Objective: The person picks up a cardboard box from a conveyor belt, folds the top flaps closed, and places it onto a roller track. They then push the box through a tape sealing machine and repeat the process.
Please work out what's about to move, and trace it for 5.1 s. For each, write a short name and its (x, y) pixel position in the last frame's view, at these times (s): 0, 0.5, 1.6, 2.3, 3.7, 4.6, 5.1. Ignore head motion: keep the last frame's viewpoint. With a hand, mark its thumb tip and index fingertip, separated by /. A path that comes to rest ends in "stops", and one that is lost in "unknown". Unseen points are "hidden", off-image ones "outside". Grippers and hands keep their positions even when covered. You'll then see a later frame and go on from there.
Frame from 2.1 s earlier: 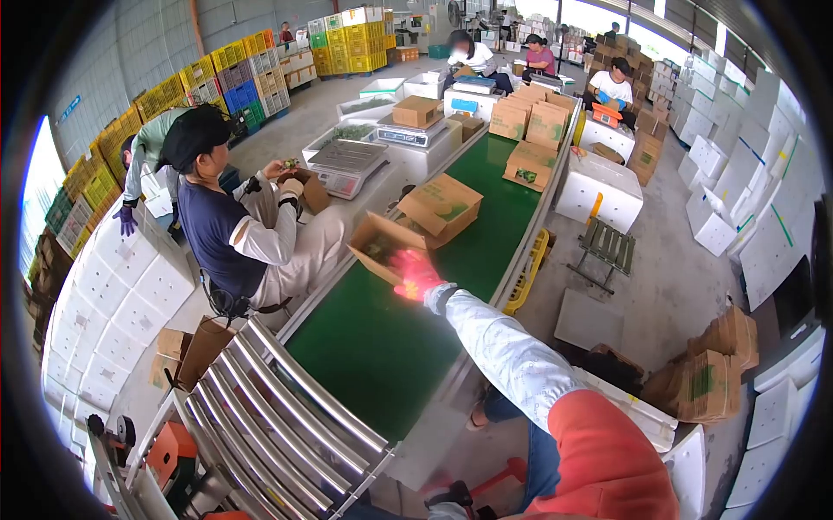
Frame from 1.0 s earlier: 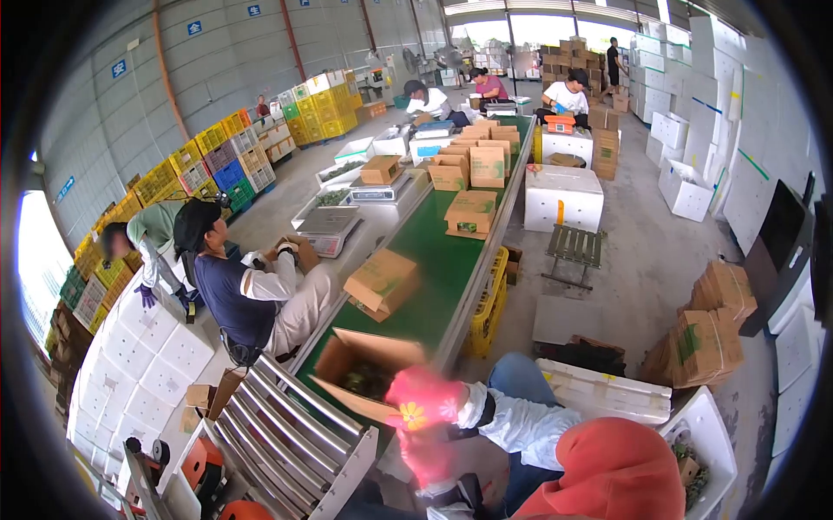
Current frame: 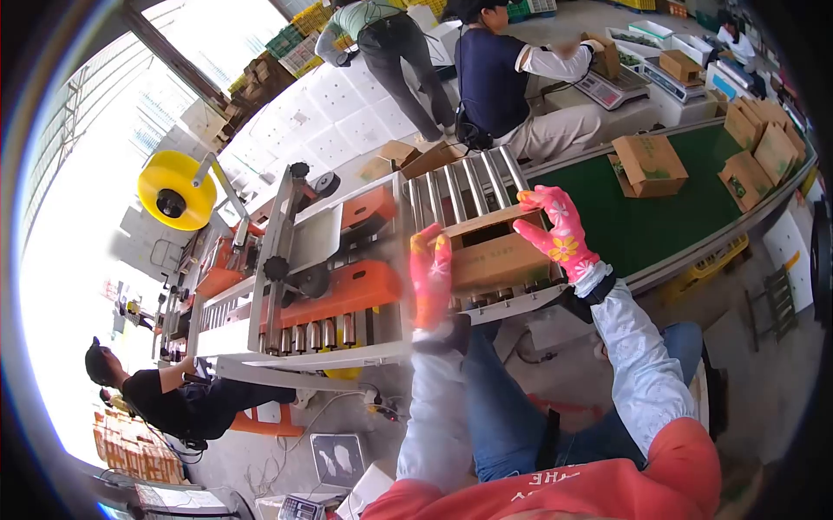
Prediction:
brown cardboard box with green print: (492, 253) (488, 255) (362, 236) hidden hidden hidden hidden
brown cardboard box with green print: (648, 165) (648, 165) (648, 165) (648, 165) (632, 224) (483, 265) (480, 243)
left hand: (440, 236)/(430, 220) (544, 263)/(512, 214) (537, 266)/(528, 249) (544, 267)/(541, 245) (583, 246)/(592, 245) (461, 284)/(445, 261) (453, 264)/(433, 253)
right hand: (515, 228)/(522, 197) (532, 215)/(522, 212) (614, 210)/(609, 211) (635, 228)/(631, 230) (646, 264)/(640, 258) (535, 296)/(502, 264) (515, 242)/(494, 202)

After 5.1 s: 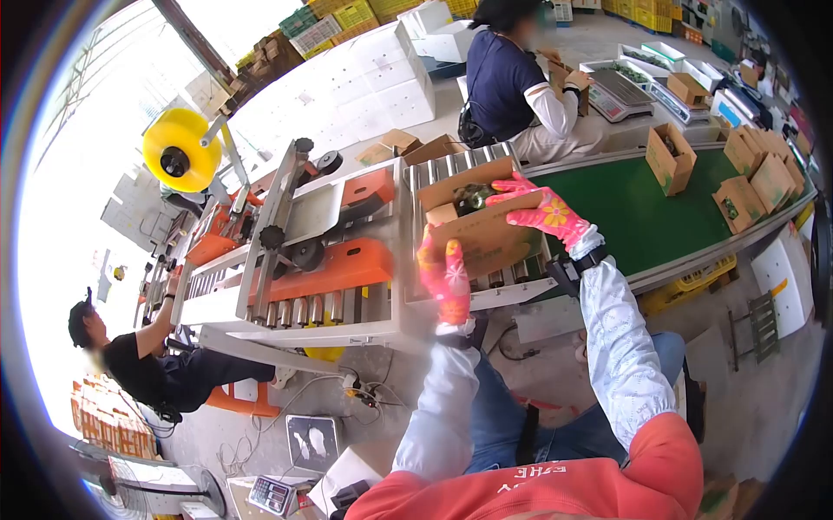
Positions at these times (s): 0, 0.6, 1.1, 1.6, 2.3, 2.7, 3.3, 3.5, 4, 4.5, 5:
brown cardboard box with green print: (484, 221) (483, 225) (493, 225) (493, 228) (498, 230) (503, 224) (387, 204) (366, 211) hidden hidden hidden
left hand: (451, 246)/(432, 234) (459, 248)/(447, 231) (467, 216)/(435, 198) (477, 231)/(435, 191) (445, 217)/(450, 207) (504, 226)/(481, 198) (435, 211)/(418, 175) (395, 215)/(382, 186) (563, 360)/(566, 356) (540, 349)/(536, 344) (544, 366)/(540, 358)
right hand: (512, 230)/(496, 190) (492, 243)/(486, 239) (496, 221)/(497, 206) (522, 202)/(521, 162) (533, 204)/(528, 191) (535, 205)/(527, 203) (505, 252)/(504, 231) (506, 254)/(503, 231) (505, 252)/(503, 233) (507, 255)/(506, 235) (611, 251)/(620, 231)

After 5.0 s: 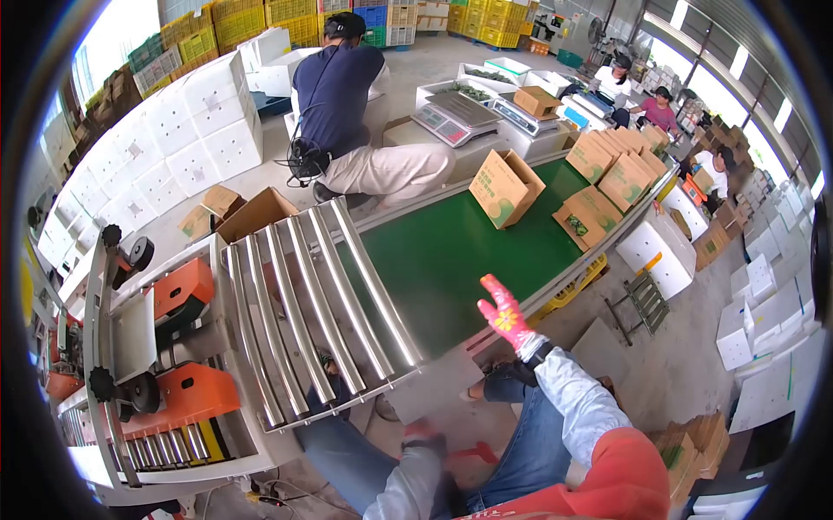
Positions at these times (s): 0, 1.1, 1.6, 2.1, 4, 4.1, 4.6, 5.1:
brown cardboard box with green print: (506, 187) (525, 352) (552, 406) (531, 414) (348, 369) (342, 371) (225, 343) (191, 355)
left hand: (435, 426)/(427, 417) (395, 413)/(402, 410) (394, 411)/(401, 409) (411, 401)/(418, 399) (283, 352)/(275, 328) (303, 342)/(282, 329) (296, 311)/(262, 273) (311, 368)/(288, 333)
right hand: (479, 303)/(485, 279) (545, 386)/(550, 353) (562, 456)/(566, 424) (553, 452)/(566, 411) (369, 309)/(360, 304) (371, 308)/(361, 304) (368, 349)/(356, 331) (440, 334)/(441, 307)

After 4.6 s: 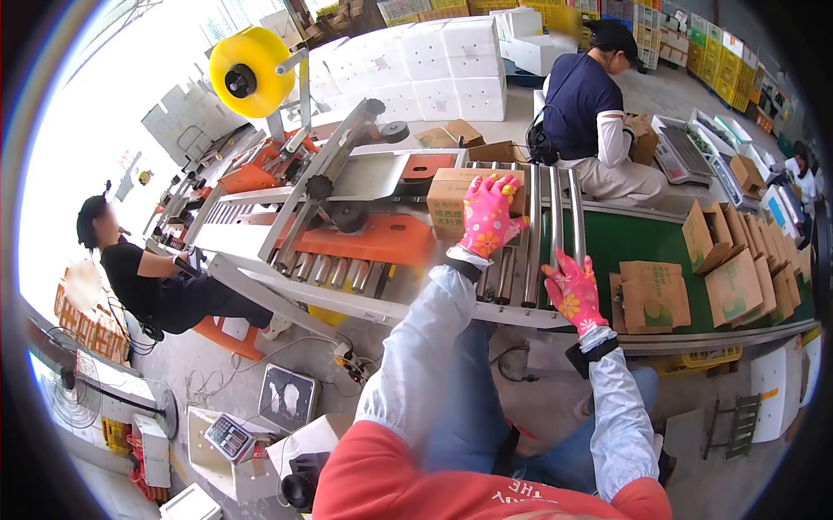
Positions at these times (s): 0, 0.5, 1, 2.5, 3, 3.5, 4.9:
brown cardboard box with green print: (474, 203) (444, 195) hidden hidden hidden hidden hidden
brown cardboard box with green print: (649, 296) (649, 296) (653, 293) (529, 246) (536, 257) (550, 262) (416, 191)
left hand: (525, 219)/(517, 180) (520, 255)/(516, 226) (646, 300)/(625, 275) (499, 214)/(480, 187) (495, 217)/(496, 212) (508, 227)/(510, 212) (536, 262)/(530, 234)
right hand: (552, 281)/(551, 264) (608, 297)/(619, 275) (672, 309)/(666, 308) (562, 227)/(573, 201) (571, 231)/(566, 227) (580, 243)/(575, 242) (545, 280)/(548, 264)

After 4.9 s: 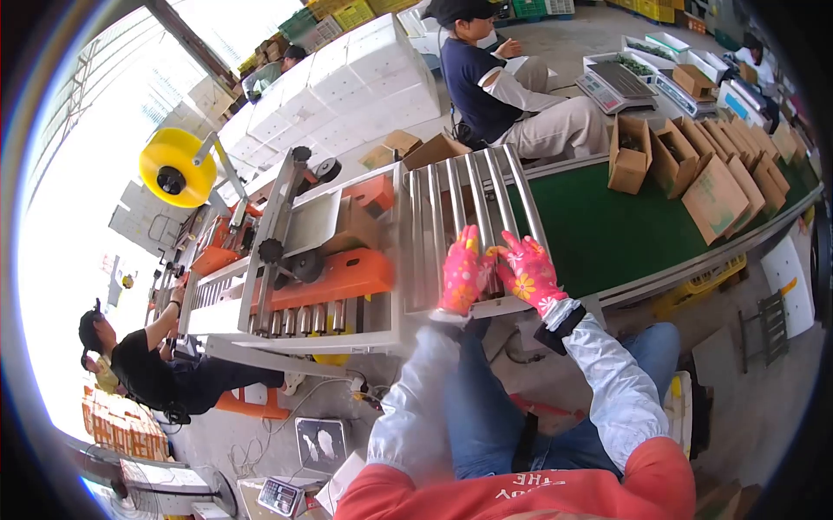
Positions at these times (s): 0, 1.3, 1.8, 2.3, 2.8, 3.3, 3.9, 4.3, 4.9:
brown cardboard box with green print: (630, 153) (602, 284) (475, 273) (460, 268) (482, 268) (492, 263) (383, 220) (335, 243) hidden
left hand: (490, 252)/(474, 227) (590, 328)/(606, 318) (456, 281)/(405, 266) (448, 231)/(404, 214) (440, 221)/(450, 212) (510, 256)/(483, 223) (440, 222)/(409, 188) (442, 269)/(449, 246) (547, 362)/(540, 349)
right hand: (505, 266)/(504, 249) (589, 303)/(612, 299) (522, 303)/(511, 263) (501, 223)/(502, 183) (528, 212)/(526, 211) (529, 229)/(523, 226) (488, 272)/(492, 243) stops

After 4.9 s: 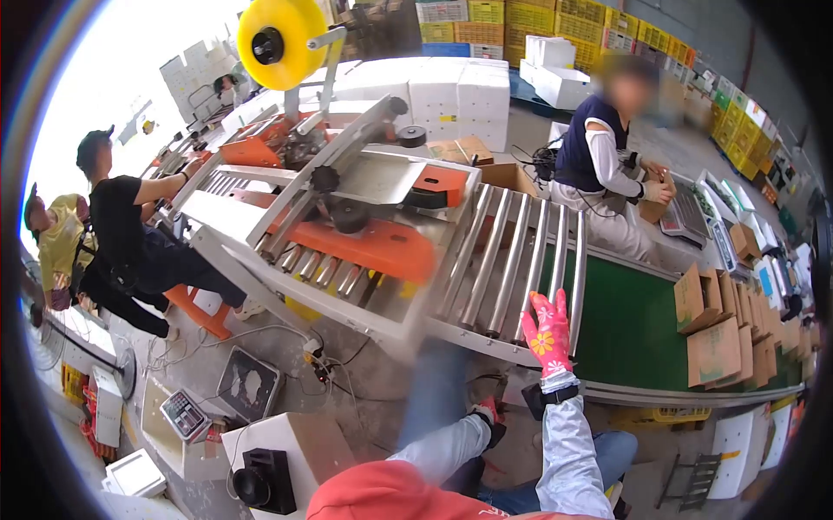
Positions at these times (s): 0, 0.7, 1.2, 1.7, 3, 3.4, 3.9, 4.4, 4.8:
brown cardboard box with green print: (715, 352) (715, 352) (715, 352) (715, 352) (607, 347) (618, 355) (617, 366) (628, 328) (548, 289)
left hand: (505, 417)/(503, 403) (495, 397)/(501, 399) (497, 394)/(498, 396) (501, 396)/(502, 393) (564, 396)/(563, 403) (599, 378)/(580, 359) (608, 364)/(600, 343) (620, 333)/(604, 299) (525, 274)/(503, 242)
right hand: (525, 316)/(535, 297) (534, 313)/(541, 298) (532, 316)/(540, 301) (602, 360)/(617, 345) (611, 366)/(624, 360) (624, 383)/(636, 370) (630, 384)/(630, 377) (651, 375)/(660, 353) (568, 321)/(573, 305)

